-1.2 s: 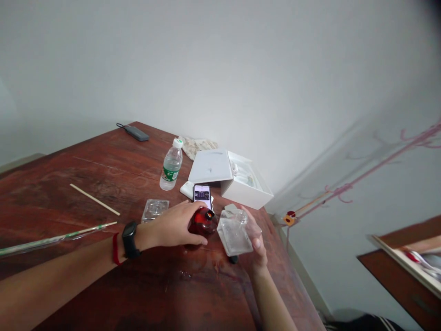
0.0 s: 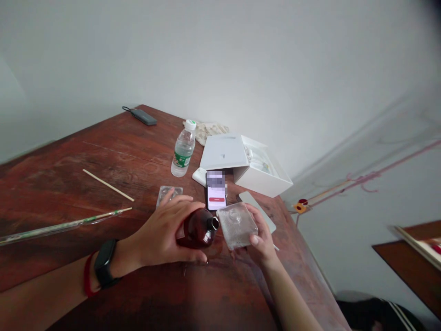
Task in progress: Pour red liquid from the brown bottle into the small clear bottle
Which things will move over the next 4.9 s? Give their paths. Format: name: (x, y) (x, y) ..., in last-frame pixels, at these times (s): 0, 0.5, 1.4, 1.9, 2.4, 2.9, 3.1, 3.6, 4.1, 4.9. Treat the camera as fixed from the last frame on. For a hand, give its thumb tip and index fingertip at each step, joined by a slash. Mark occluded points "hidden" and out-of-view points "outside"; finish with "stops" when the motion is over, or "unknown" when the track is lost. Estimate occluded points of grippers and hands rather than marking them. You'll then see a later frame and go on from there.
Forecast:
clear square bottle: (237, 226) (231, 224) (234, 222) (233, 220) (235, 219) (236, 219) stops
left hand: (208, 267)/(205, 212) (206, 254)/(204, 206) (203, 249)/(202, 205) stops
right hand: (250, 238)/(238, 207) (238, 238)/(237, 206) (232, 241)/(234, 204) (234, 236)/(232, 201) (236, 235)/(232, 200) (237, 237)/(231, 200) (237, 235)/(230, 200) (236, 233)/(227, 195) stops

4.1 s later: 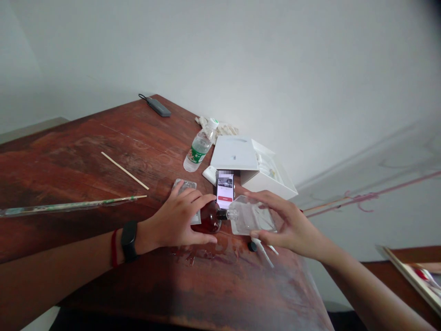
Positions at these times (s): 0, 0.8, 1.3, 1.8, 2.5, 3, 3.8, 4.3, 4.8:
clear square bottle: (252, 217) (252, 216) (254, 216) (256, 215) (255, 214) (255, 214) (258, 217) stops
left hand: (215, 243)/(217, 202) (216, 242)/(214, 200) (217, 243)/(214, 200) (219, 245)/(216, 201) (219, 248)/(215, 202) (220, 247)/(216, 201) (221, 256)/(217, 205) stops

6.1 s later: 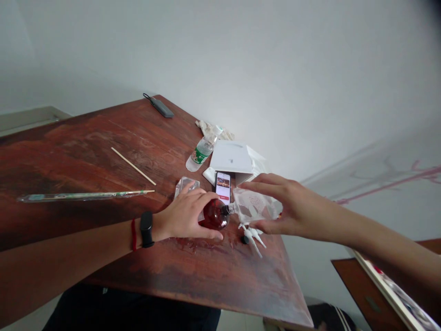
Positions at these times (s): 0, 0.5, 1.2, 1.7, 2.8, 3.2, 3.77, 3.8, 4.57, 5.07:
clear square bottle: (257, 206) (256, 205) (255, 204) (254, 203) (251, 201) (250, 201) (249, 200) (249, 201) (257, 200) (249, 211)
right hand: (249, 223)/(233, 189) (249, 223)/(231, 186) (247, 223)/(230, 187) (246, 222)/(230, 189) (244, 217)/(226, 187) (241, 220)/(225, 187) (241, 220)/(226, 190) (242, 219)/(226, 190) (248, 215)/(233, 183) (249, 222)/(245, 191)

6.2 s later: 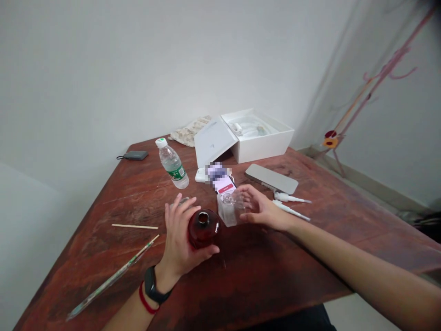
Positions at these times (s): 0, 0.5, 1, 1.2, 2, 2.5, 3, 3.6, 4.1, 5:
left hand: (221, 250)/(201, 209) (213, 240)/(196, 204) (213, 233)/(193, 203) (213, 233)/(194, 203) (213, 236)/(186, 197) (214, 239)/(188, 196) (214, 243)/(188, 196) (172, 210)/(170, 189) (179, 204)/(177, 192) (181, 203)/(180, 194)
right hand: (238, 220)/(234, 195) (234, 223)/(234, 197) (235, 221)/(229, 191) (236, 221)/(229, 190) (235, 220)/(230, 188) (237, 211)/(230, 187) (238, 208)/(229, 188) (239, 204)/(230, 188) stops

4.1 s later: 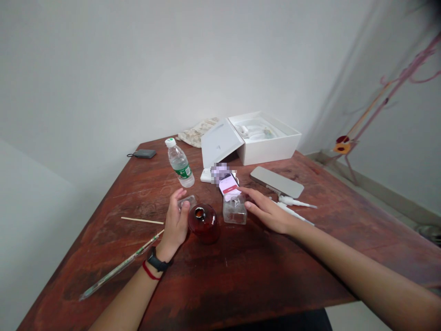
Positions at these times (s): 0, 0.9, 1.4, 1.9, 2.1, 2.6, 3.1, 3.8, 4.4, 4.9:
left hand: (185, 201)/(183, 190) (187, 201)/(186, 192) (187, 200)/(187, 192) (189, 201)/(186, 190) (189, 201)/(186, 190) (180, 204)/(185, 187) (189, 210)/(191, 191) (196, 215)/(192, 193) (196, 220)/(189, 207) (195, 217)/(187, 205)
right hand: (243, 204)/(234, 188) (243, 205)/(234, 191) (243, 205)/(234, 191) (244, 205)/(235, 191) (243, 205)/(235, 191) (249, 197)/(240, 193) (264, 187)/(262, 210) (259, 190)/(258, 212) (256, 193)/(257, 215) (256, 197)/(271, 226)

